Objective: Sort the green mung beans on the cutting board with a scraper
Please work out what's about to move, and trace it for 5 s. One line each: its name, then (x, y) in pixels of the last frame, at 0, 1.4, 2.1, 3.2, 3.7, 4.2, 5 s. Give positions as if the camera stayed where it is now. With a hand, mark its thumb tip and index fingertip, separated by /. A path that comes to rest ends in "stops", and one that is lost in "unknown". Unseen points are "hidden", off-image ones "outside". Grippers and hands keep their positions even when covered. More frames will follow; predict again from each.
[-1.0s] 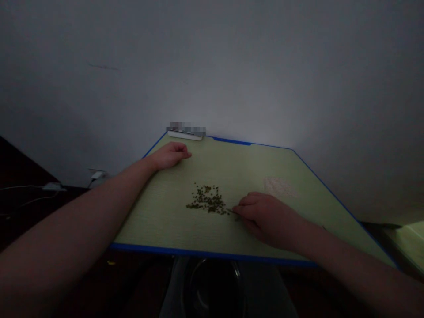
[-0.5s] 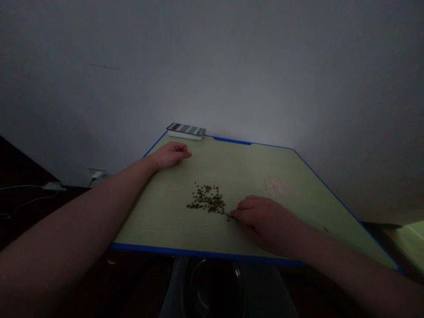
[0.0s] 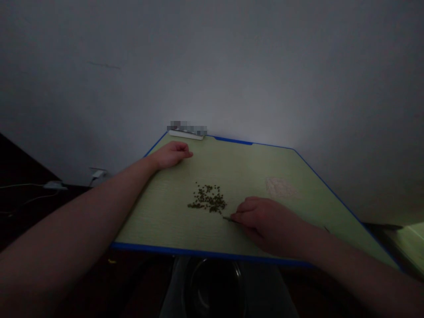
clear plastic protractor scraper: (229, 219) (226, 222) (236, 243) (220, 241) (239, 210) (232, 207) (245, 194)
right hand: (244, 224)/(230, 224) (233, 220)/(225, 222) (247, 242)/(235, 244) (234, 253)/(220, 241) (253, 224)/(240, 213) (243, 218)/(232, 211) (257, 202)/(244, 196)

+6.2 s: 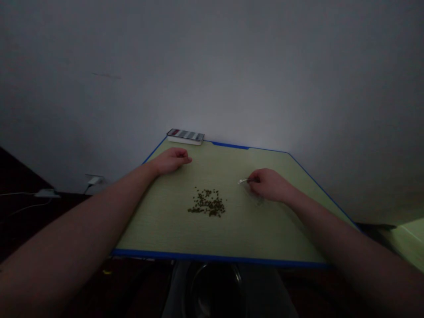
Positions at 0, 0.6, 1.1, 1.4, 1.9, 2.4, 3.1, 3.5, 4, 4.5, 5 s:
clear plastic protractor scraper: (248, 184) (249, 182) (229, 184) (233, 188) (239, 196) (237, 196) (221, 182) (231, 179) (252, 195) (209, 181) (183, 195)
right hand: (255, 186)/(251, 189) (251, 182)/(246, 174) (233, 185)/(224, 177) (240, 187)/(230, 179) (241, 193)/(228, 189) (241, 192)/(229, 186) (225, 178)/(212, 178) (235, 177)/(226, 172) (252, 188)/(243, 182) (212, 175)/(202, 178) (187, 188)/(179, 201)

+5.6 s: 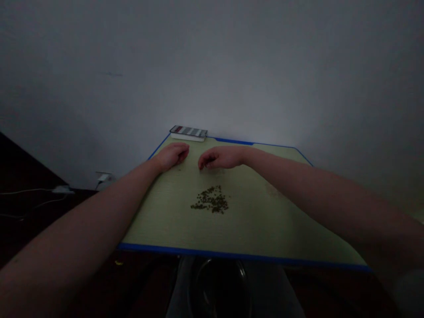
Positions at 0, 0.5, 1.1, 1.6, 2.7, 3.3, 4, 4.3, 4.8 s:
clear plastic protractor scraper: (209, 171) (174, 176) (227, 195) (261, 222) (254, 224) (252, 228) (249, 225) (249, 228) (240, 243)
left hand: (189, 147)/(184, 157) (173, 135)/(171, 142) (183, 141)/(178, 147) (185, 143)/(179, 148) stops
right hand: (208, 168)/(198, 171) (178, 170)/(171, 179) (230, 191)/(220, 191) (257, 213)/(245, 209) (259, 220)/(245, 215) (260, 224)/(245, 219) (254, 221)/(239, 219) (253, 224)/(238, 222) (248, 240)/(232, 242)

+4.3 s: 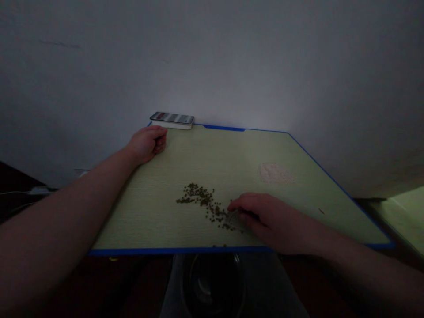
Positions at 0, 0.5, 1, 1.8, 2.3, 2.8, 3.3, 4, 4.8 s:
clear plastic protractor scraper: (239, 220) (230, 237) (231, 245) (219, 235) (238, 241) (242, 215) (244, 212) (241, 209) (239, 192)
right hand: (244, 216)/(228, 214) (239, 234)/(221, 237) (246, 244)/(233, 244) (226, 228)/(216, 228) (251, 242)/(240, 239) (251, 214)/(244, 206) (253, 210)/(247, 202) (250, 208)/(243, 201) (247, 189)/(238, 185)

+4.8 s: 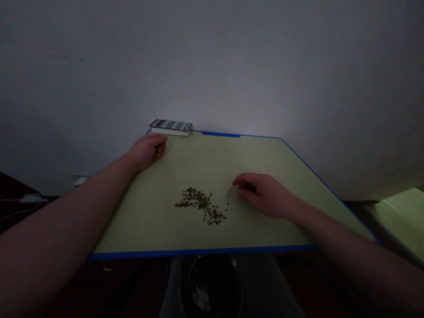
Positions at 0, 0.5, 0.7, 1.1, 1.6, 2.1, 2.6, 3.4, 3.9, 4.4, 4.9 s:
clear plastic protractor scraper: (236, 195) (236, 208) (236, 209) (234, 219) (227, 238) (237, 217) (238, 215) (240, 209) (240, 212) (238, 212) (233, 203)
right hand: (243, 192)/(235, 188) (241, 203)/(233, 201) (240, 205)/(232, 203) (238, 214)/(229, 211) (237, 234)/(224, 232) (245, 215)/(238, 210) (245, 213)/(238, 206) (247, 206)/(242, 201) (247, 212)/(241, 207) (245, 208)/(238, 204) (240, 199)/(235, 195)

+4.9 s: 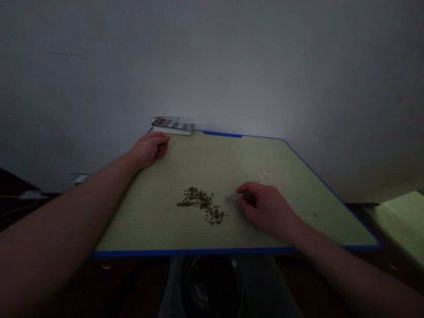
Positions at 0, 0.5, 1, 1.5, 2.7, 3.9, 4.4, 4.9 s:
clear plastic protractor scraper: (235, 203) (246, 192) (226, 216) (244, 226) (241, 233) (236, 226) (235, 220) (234, 223)
right hand: (242, 199)/(237, 195) (252, 188)/(246, 184) (234, 214)/(225, 210) (251, 220)/(242, 218) (249, 227)/(238, 224) (245, 223)/(235, 220) (245, 218)/(235, 214) (243, 221)/(233, 219)

